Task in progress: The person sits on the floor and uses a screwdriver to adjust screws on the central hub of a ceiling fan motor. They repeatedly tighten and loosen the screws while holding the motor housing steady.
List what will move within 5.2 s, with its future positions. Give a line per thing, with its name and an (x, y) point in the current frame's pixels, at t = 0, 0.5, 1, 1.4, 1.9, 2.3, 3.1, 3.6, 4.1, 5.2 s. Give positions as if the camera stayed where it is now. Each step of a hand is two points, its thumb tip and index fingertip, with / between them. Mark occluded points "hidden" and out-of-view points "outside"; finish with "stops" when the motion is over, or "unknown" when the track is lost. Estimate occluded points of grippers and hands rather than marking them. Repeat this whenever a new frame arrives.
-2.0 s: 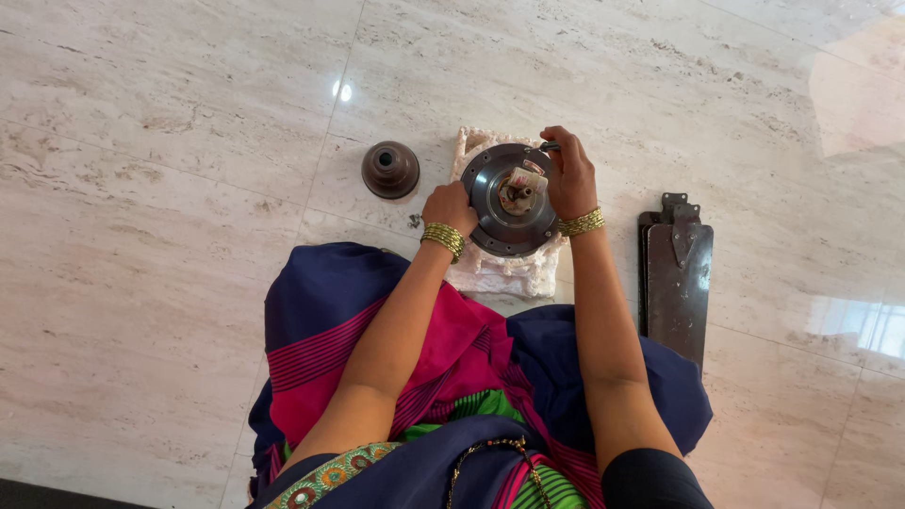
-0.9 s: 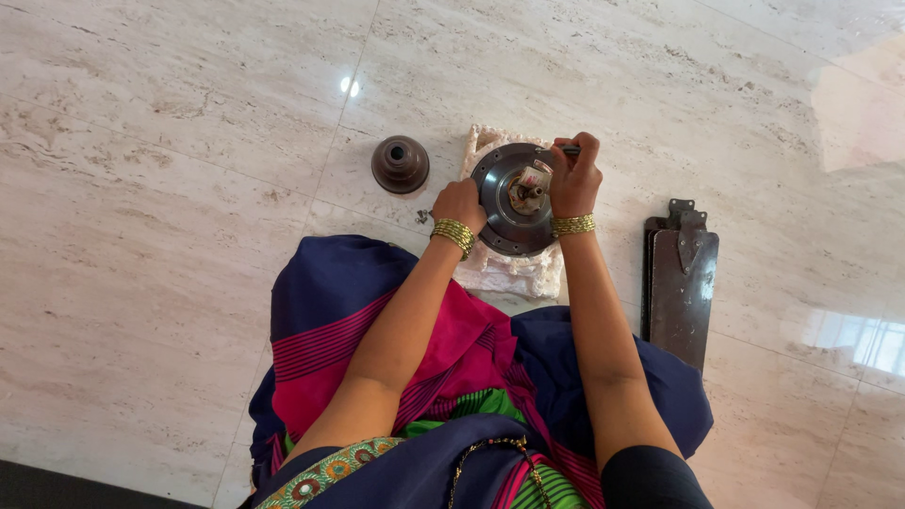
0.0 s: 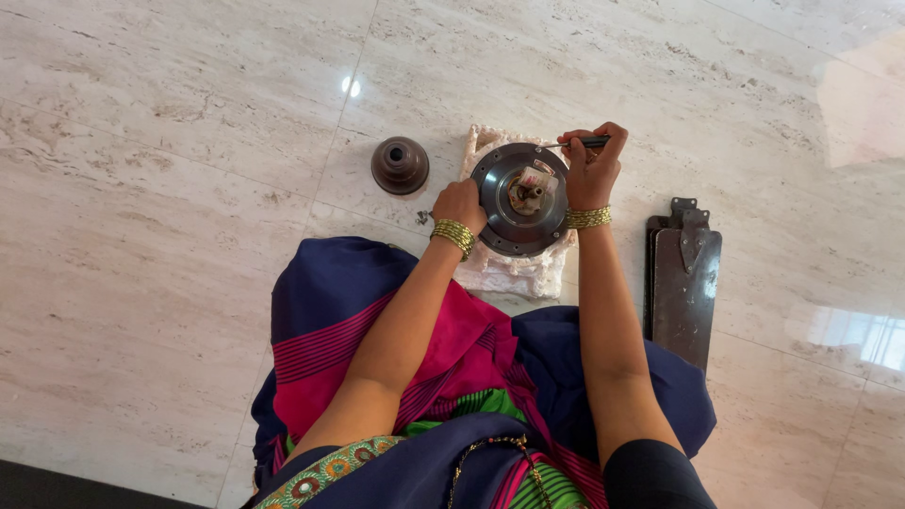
black-handled screwdriver: (575, 143) (567, 146) (544, 154) (563, 140) (544, 147) (538, 148) (535, 149) (534, 150) (532, 150) (540, 146)
right hand: (579, 137)/(594, 131) (564, 141)/(582, 131) (546, 151)/(549, 146) (574, 141)/(578, 134) (555, 147)/(557, 140) (547, 148)/(548, 142) (541, 147)/(545, 141) (541, 147)/(543, 141) (537, 148)/(539, 143) (554, 141)/(555, 133)

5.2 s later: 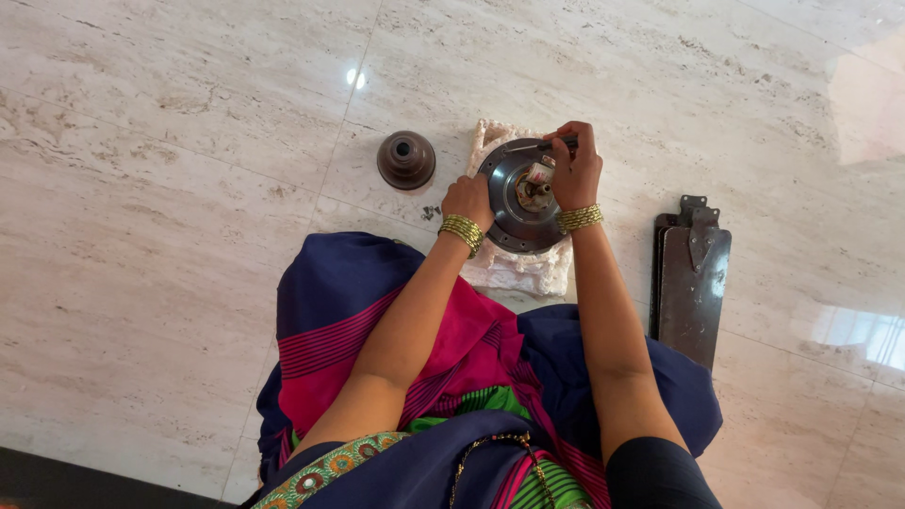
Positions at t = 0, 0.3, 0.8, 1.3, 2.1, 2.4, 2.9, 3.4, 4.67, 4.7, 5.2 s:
black-handled screwdriver: (546, 144) (533, 153) (538, 158) (603, 165) (577, 214) (572, 208) (572, 203) (563, 207) (561, 214) (561, 214) (545, 213)
round dark ceiling fan motor: (527, 195) (527, 195) (529, 194) (528, 196) (515, 175) (516, 178) (515, 179) (523, 183) (519, 180) (520, 180) (511, 180)
left hand: (484, 204)/(481, 188) (484, 205)/(480, 189) (487, 206)/(481, 188) (477, 198)/(478, 190) (483, 213)/(483, 179) (482, 215)/(485, 180) (490, 222)/(487, 177) (512, 232)/(522, 181) (508, 221)/(514, 175) (508, 219)/(514, 174) (499, 228)/(511, 175)
right hand: (560, 139)/(561, 131) (546, 146)/(549, 135) (550, 151)/(547, 138) (616, 163)/(625, 143) (586, 219)/(589, 212) (576, 215)/(581, 207) (583, 210)/(586, 206) (567, 213)/(571, 208) (559, 219)/(569, 224) (561, 219)/(570, 223) (549, 222)/(553, 215)

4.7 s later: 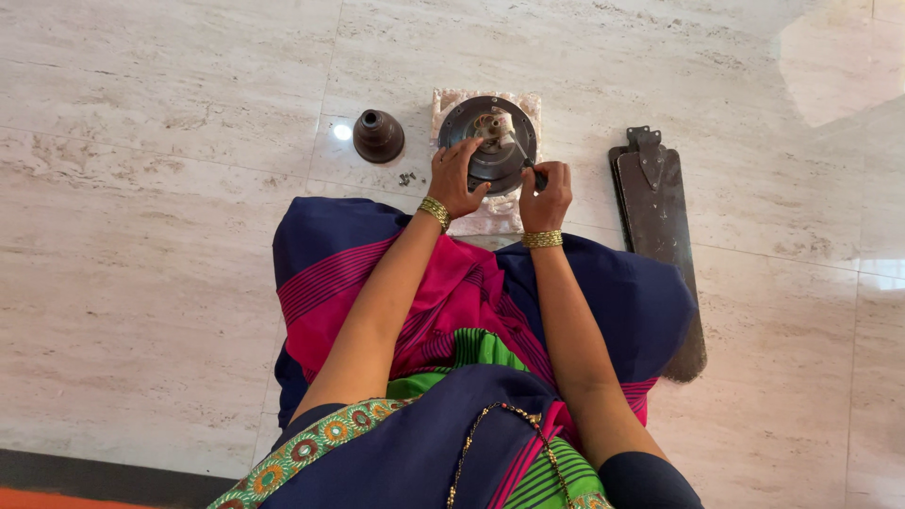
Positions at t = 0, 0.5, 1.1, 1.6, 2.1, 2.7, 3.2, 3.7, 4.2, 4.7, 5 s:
black-handled screwdriver: (527, 163) (513, 167) (509, 166) (508, 167) (504, 163) (505, 163) (502, 157) (504, 164) stops
right hand: (529, 168)/(538, 169) (520, 175)/(521, 166) (517, 175)/(516, 166) (511, 177)/(514, 163) (501, 176)/(508, 160) (505, 167)/(506, 157) stops

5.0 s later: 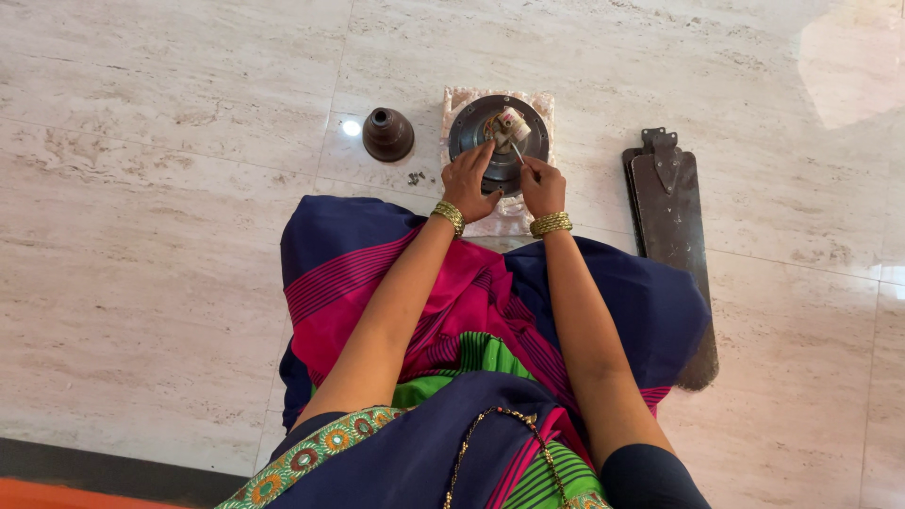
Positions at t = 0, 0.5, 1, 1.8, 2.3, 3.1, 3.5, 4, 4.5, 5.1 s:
left hand: (500, 195)/(492, 142) (500, 195)/(490, 140) (501, 195)/(492, 138) (502, 197)/(493, 139) (501, 198)/(493, 140) (502, 198)/(491, 139) (494, 196)/(493, 141) (492, 149)/(496, 140) stops
right hand: (526, 166)/(524, 158) (522, 163)/(507, 160) (524, 164)/(521, 150) (522, 167)/(510, 166) (520, 165)/(509, 164) (520, 163)/(511, 169) (497, 168)/(492, 168) (524, 175)/(519, 187) stops

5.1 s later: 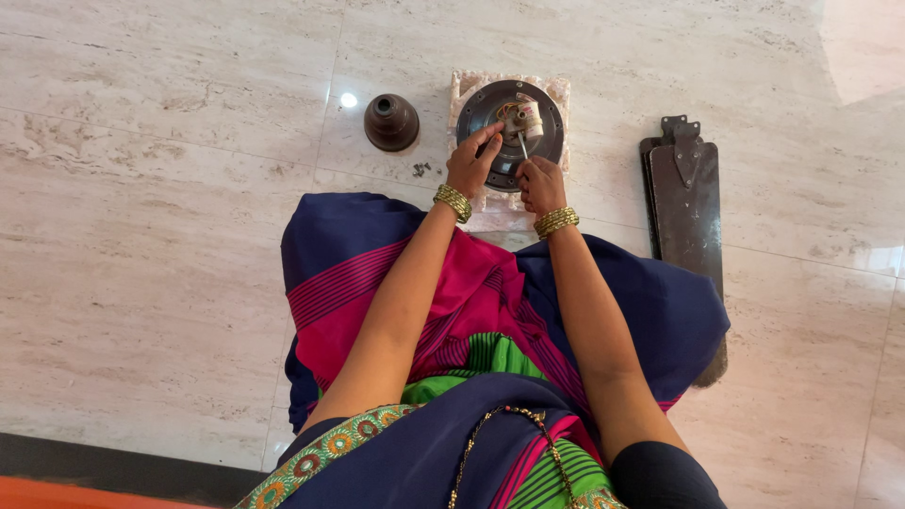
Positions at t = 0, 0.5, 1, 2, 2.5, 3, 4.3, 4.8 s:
left hand: (499, 137)/(501, 125) (501, 139)/(502, 124) (503, 146)/(502, 124) (504, 149)/(502, 123) (504, 151)/(501, 124) stops
right hand: (525, 163)/(522, 175) (525, 161)/(520, 175) (526, 160)/(516, 168) (524, 158)/(514, 163) (531, 162)/(525, 156) (541, 156)/(538, 151) (523, 166)/(520, 164) (528, 164)/(525, 162)

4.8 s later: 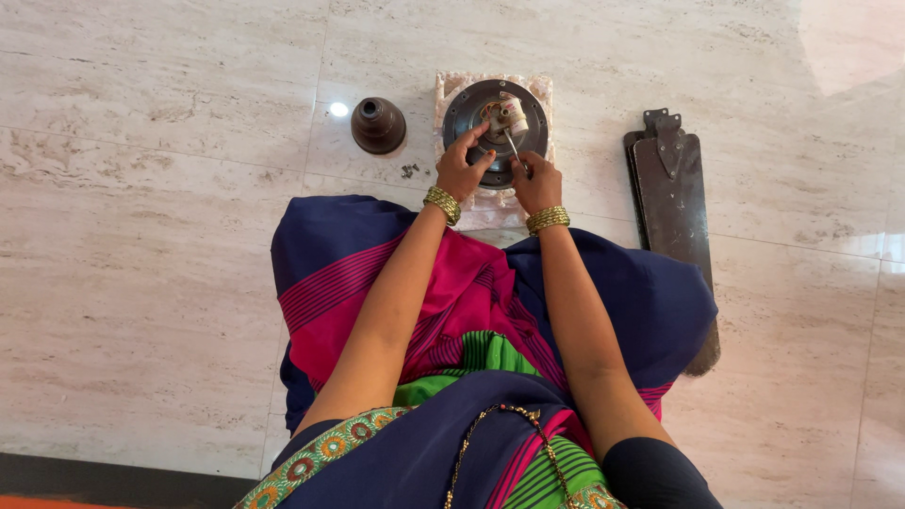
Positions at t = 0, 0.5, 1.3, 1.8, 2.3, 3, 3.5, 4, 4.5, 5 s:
black-handled screwdriver: (515, 154) (512, 154) (514, 153) (516, 154) (517, 156) (530, 150) (543, 142) (539, 143) (534, 142) (529, 144)
right hand: (516, 161)/(513, 159) (507, 164)/(513, 153) (515, 167)/(519, 154) (519, 161)/(519, 149) (517, 166)/(520, 155) (526, 157)/(527, 161) (522, 149)/(529, 127) (524, 144)/(525, 131) (520, 146)/(523, 127) (516, 149)/(521, 123)

